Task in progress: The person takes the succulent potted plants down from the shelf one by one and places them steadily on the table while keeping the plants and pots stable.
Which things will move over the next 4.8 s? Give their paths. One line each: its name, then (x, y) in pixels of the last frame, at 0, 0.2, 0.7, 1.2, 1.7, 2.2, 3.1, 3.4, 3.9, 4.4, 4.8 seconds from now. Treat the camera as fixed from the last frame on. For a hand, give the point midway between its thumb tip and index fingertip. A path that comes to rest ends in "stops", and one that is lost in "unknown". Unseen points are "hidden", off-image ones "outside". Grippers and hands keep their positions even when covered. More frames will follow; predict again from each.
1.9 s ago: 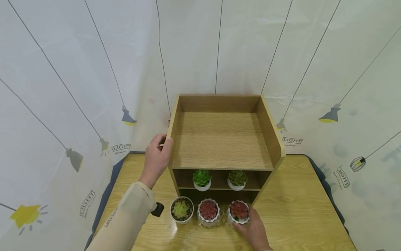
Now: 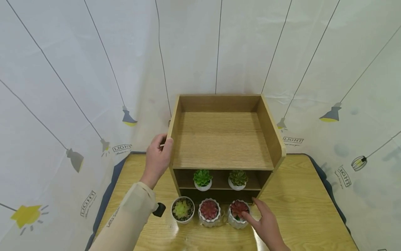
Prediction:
right hand: (246, 201) (246, 199) (245, 197) (245, 193) (245, 190) (243, 187) (240, 181) (239, 178) stops

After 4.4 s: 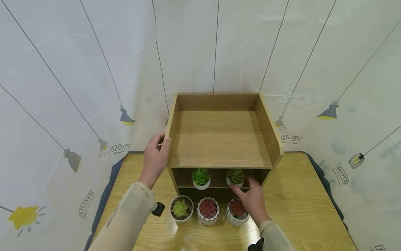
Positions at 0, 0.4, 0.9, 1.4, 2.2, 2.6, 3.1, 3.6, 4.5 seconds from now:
olive-green succulent in small white pot: (236, 178) (236, 178) (236, 178) (236, 179) (241, 187) (246, 192) (253, 196) (259, 199) (262, 202)
right hand: (235, 176) (235, 175) (235, 175) (235, 177) (238, 185) (242, 188) (250, 192) (256, 195) (258, 198)

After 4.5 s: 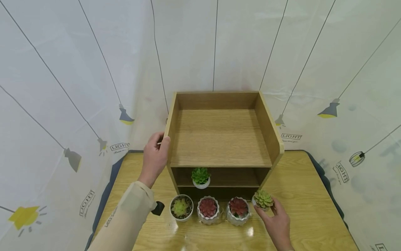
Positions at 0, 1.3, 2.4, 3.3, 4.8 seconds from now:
olive-green succulent in small white pot: (263, 201) (262, 208) (261, 213) stops
right hand: (258, 197) (260, 205) (258, 209) (258, 210) (269, 199)

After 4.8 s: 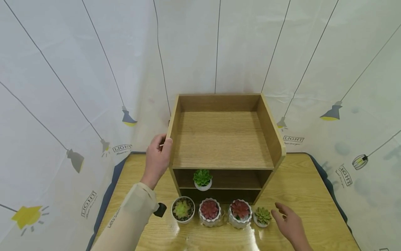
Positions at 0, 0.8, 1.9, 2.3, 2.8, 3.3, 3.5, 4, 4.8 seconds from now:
right hand: (271, 202) (274, 182) (279, 160) (278, 152) (279, 145) (277, 139) (276, 138) (273, 138) (280, 147)

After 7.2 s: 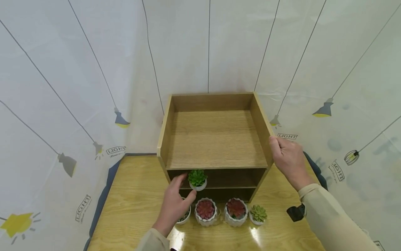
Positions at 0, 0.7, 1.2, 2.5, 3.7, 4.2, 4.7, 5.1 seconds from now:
left hand: (192, 178) (194, 177) (196, 177) (201, 179) (201, 179) (201, 178) (201, 180) (200, 185)

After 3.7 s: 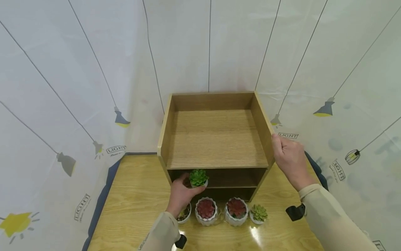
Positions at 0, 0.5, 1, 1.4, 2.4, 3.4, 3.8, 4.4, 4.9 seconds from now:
bright green succulent in small white pot: (199, 179) (199, 179) (199, 180) (198, 185) (183, 196) (181, 209) (183, 213) (190, 220) (194, 225)
left hand: (201, 178) (201, 178) (201, 180) (200, 184) (189, 194) (186, 206) (188, 209) (195, 216) (198, 221)

